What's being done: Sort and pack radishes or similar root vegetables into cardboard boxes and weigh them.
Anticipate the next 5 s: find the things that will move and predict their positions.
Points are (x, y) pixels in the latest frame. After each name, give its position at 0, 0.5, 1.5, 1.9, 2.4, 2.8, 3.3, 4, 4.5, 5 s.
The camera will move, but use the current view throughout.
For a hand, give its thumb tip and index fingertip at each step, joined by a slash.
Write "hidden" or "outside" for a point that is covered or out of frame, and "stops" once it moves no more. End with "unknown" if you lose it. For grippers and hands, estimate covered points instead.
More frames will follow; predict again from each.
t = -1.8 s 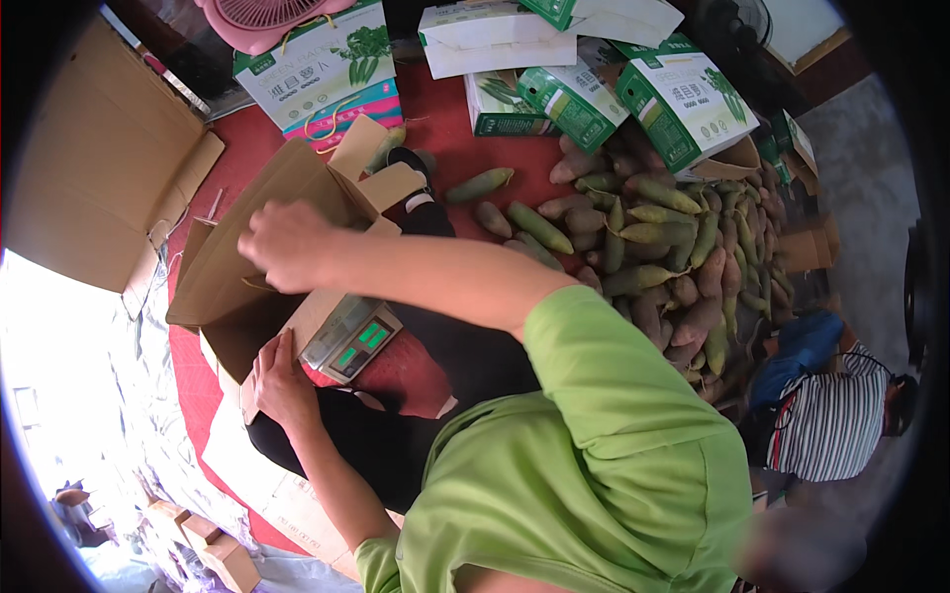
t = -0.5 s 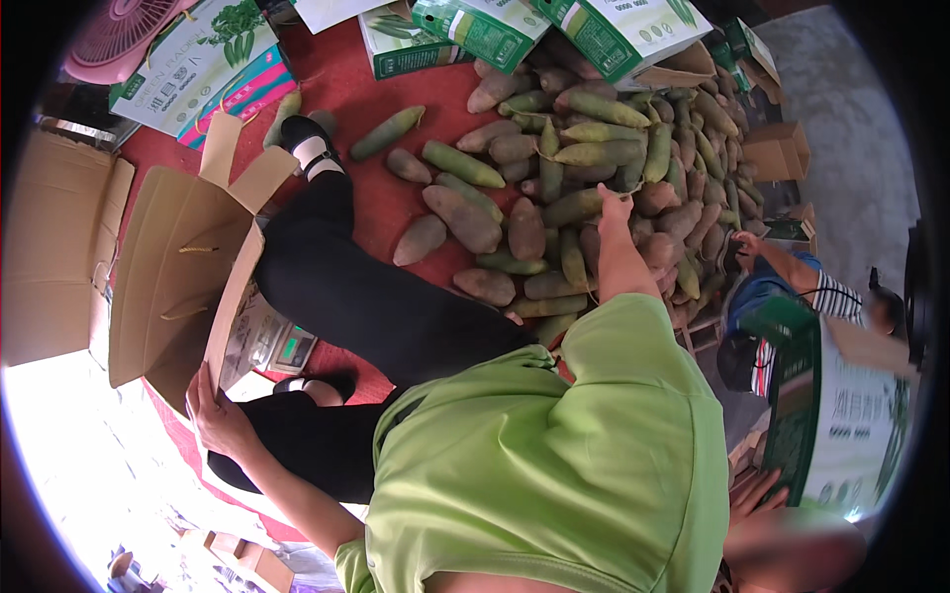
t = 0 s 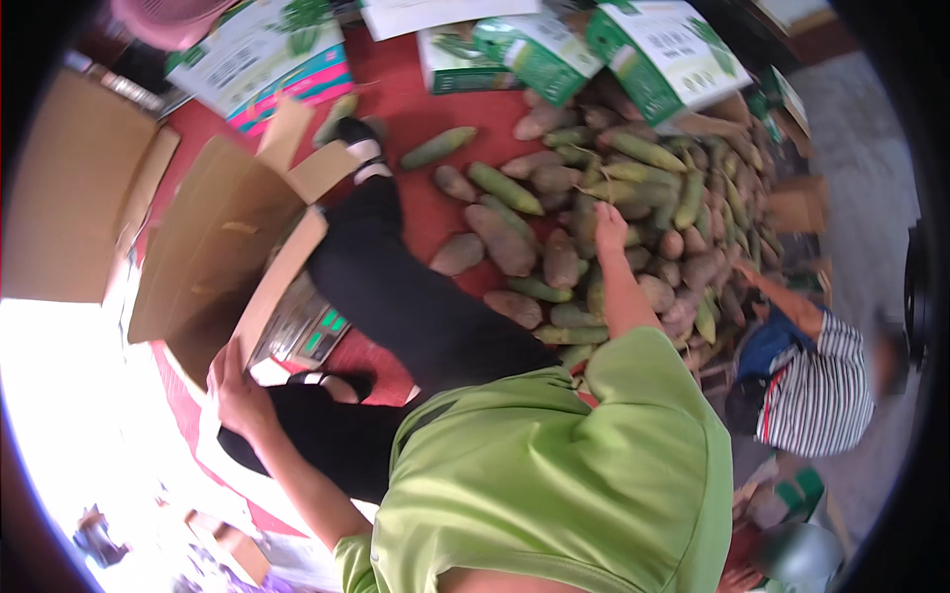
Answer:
open cardboard box with rope handles: (230, 259) (228, 282) (236, 255) (232, 250) (232, 247) (232, 249) (232, 249) (230, 265) (213, 289) (226, 242)
plump green radish: (612, 191) (517, 134) (257, 266) stops
long green radish: (632, 193) (632, 193) (632, 193) (632, 193) (632, 193) (624, 190) (609, 197) (488, 110) (328, 207) (251, 273)
right hand: (603, 206)/(599, 207) (564, 114)/(540, 118) (509, 220)/(504, 221) (567, 261)/(575, 257) (563, 257)/(586, 252) (649, 192)/(684, 191) (634, 206)/(648, 208) (570, 97)/(573, 77) (194, 286)/(183, 270) (217, 338)/(212, 320)

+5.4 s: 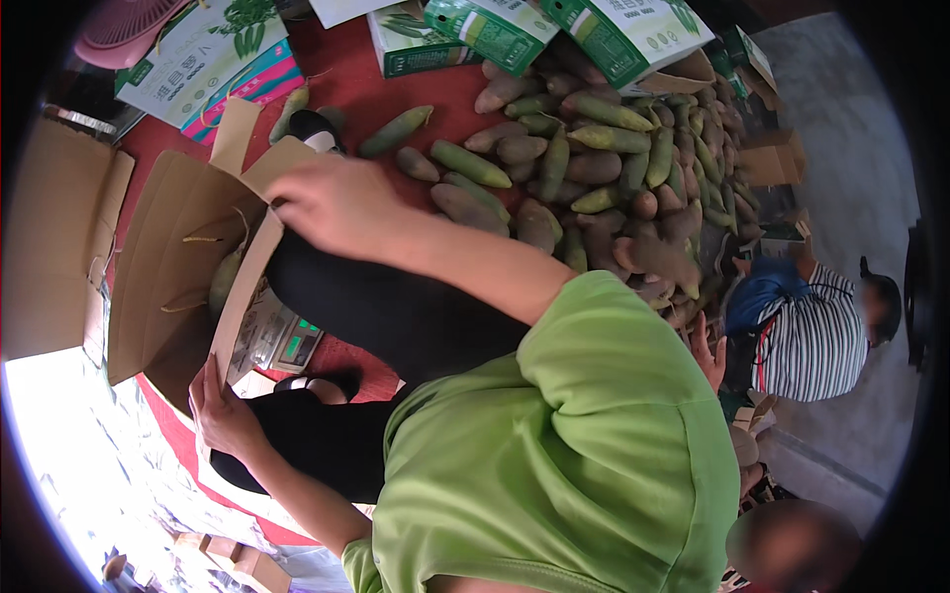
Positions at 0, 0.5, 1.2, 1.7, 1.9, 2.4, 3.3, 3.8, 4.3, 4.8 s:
green radish: (574, 249) (574, 249) (574, 249) (564, 246) (560, 244) (388, 125) hidden hidden hidden hidden
left hand: (218, 380)/(208, 355) (214, 380)/(205, 352) (214, 383)/(206, 354) (224, 385)/(214, 357) (227, 383)/(215, 354) (228, 379)/(217, 352) (220, 379)/(210, 354) (216, 383)/(206, 355) (215, 394)/(205, 359) (218, 405)/(204, 366)
right hand: (286, 217)/(277, 198) (505, 277)/(504, 273) (563, 289)/(557, 284) (561, 269)/(551, 263) (566, 241)/(558, 221) (464, 99)/(451, 62) (430, 188)/(427, 174) (532, 226)/(534, 212) (547, 200)/(550, 186) (529, 201)/(535, 180)

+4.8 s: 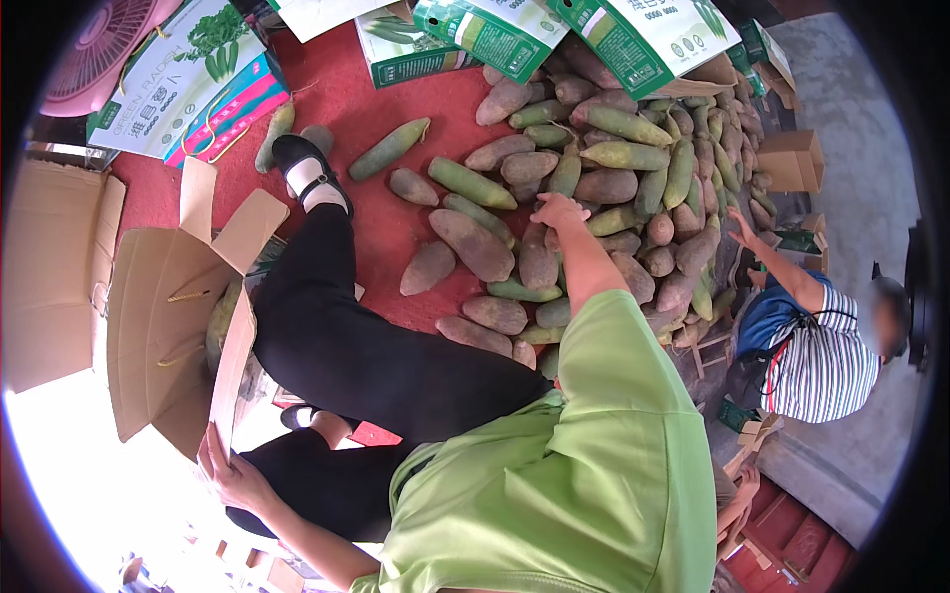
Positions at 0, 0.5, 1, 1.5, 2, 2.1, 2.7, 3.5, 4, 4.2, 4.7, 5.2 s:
open cardboard box with rope handles: (186, 326) (184, 344) (187, 354) (184, 374) (185, 374) (183, 373) (185, 376) (177, 364) (182, 340) (184, 337) (184, 330) (187, 329)
tapered green radish: (564, 175) (552, 164) (465, 151) (265, 195) (412, 143) (446, 152) (463, 159) (279, 267) (211, 321) stops
yellowish green radish: (625, 156) (625, 156) (625, 156) (625, 156) (625, 156) (625, 156) (625, 156) (625, 156) (625, 156) (625, 156) (635, 157) (644, 162)
left hand: (225, 458)/(207, 424) (226, 460)/(209, 429) (234, 443)/(214, 431) (218, 452)/(201, 445) (218, 452)/(201, 445) (217, 456)/(201, 449) (222, 451)/(211, 448) (221, 452)/(216, 447) (213, 451)/(207, 442) stops
right hand: (535, 223)/(541, 198) (535, 198)/(540, 180) (495, 203)/(481, 177) (303, 255)/(266, 240) (448, 207)/(420, 182) (481, 207)/(459, 185) (494, 218)/(470, 197) (192, 438)/(163, 395) (477, 208)/(475, 199) (542, 199)/(542, 184) (602, 167)/(592, 137) (617, 170)/(610, 157)

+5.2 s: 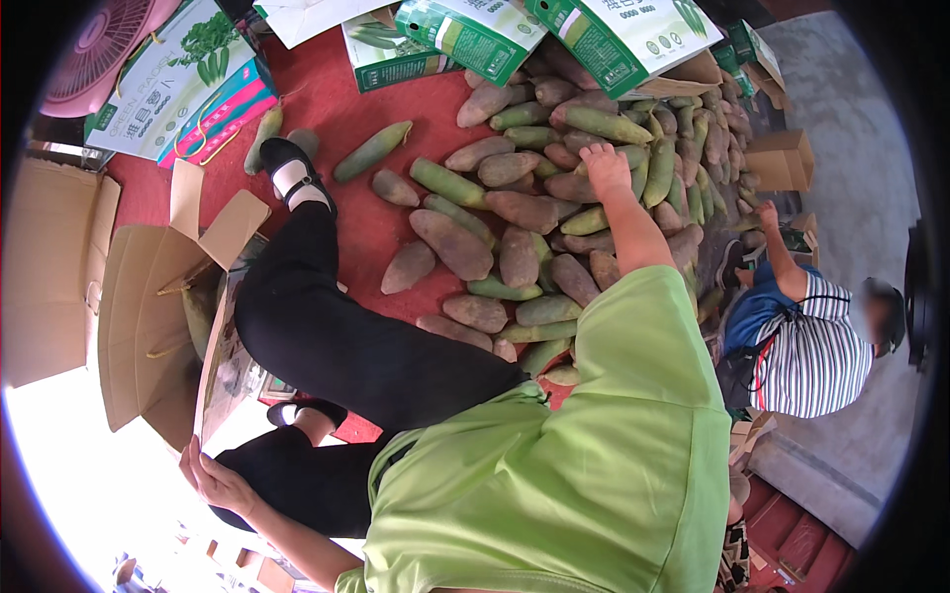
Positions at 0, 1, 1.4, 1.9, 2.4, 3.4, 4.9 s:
open cardboard box with rope handles: (175, 326) (181, 370) (170, 369) (174, 371) (174, 396) (165, 388) (220, 549)
yellowish green radish: (620, 159) (523, 195) (502, 215) (357, 142) (172, 391) (172, 391) hidden
left hand: (197, 453)/(193, 437) (192, 459)/(185, 448) (190, 464)/(181, 454) (199, 451)/(194, 445) (195, 458)/(180, 453) (189, 456)/(167, 454) (266, 581)/(267, 581)
right hand: (594, 168)/(587, 155) (539, 184)/(547, 164) (522, 202)/(526, 187) (405, 93)/(398, 46) (135, 387)/(95, 359) (169, 230)/(171, 218) (155, 505)/(150, 498)

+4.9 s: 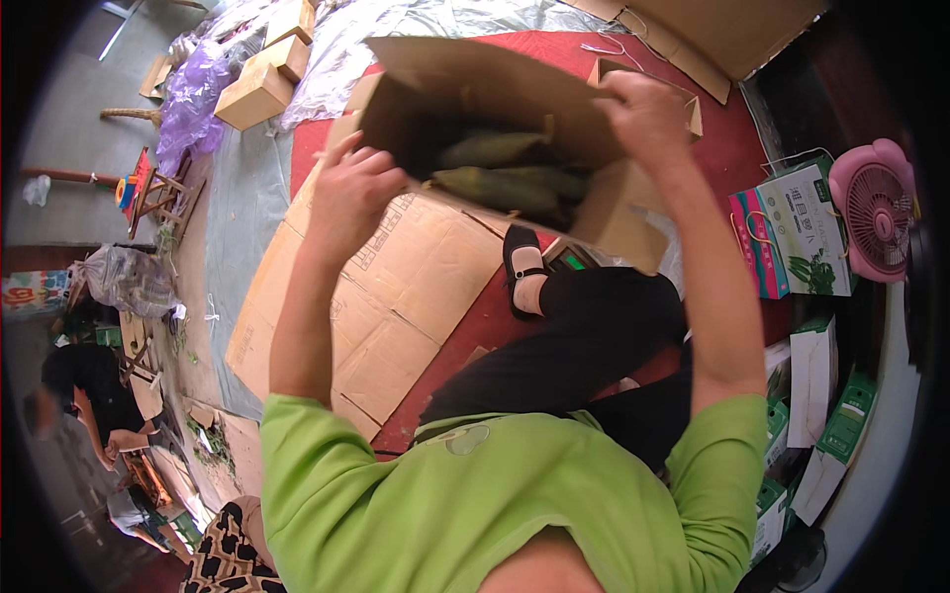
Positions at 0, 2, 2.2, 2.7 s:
green and white printed carton: (842, 430) (857, 479) (857, 471) (861, 468)
left hand: (398, 183)/(398, 186) (668, 299)/(677, 296) stops
right hand: (601, 97)/(605, 90) (841, 466)/(814, 479) (849, 459)/(816, 477) (856, 440)/(838, 475)

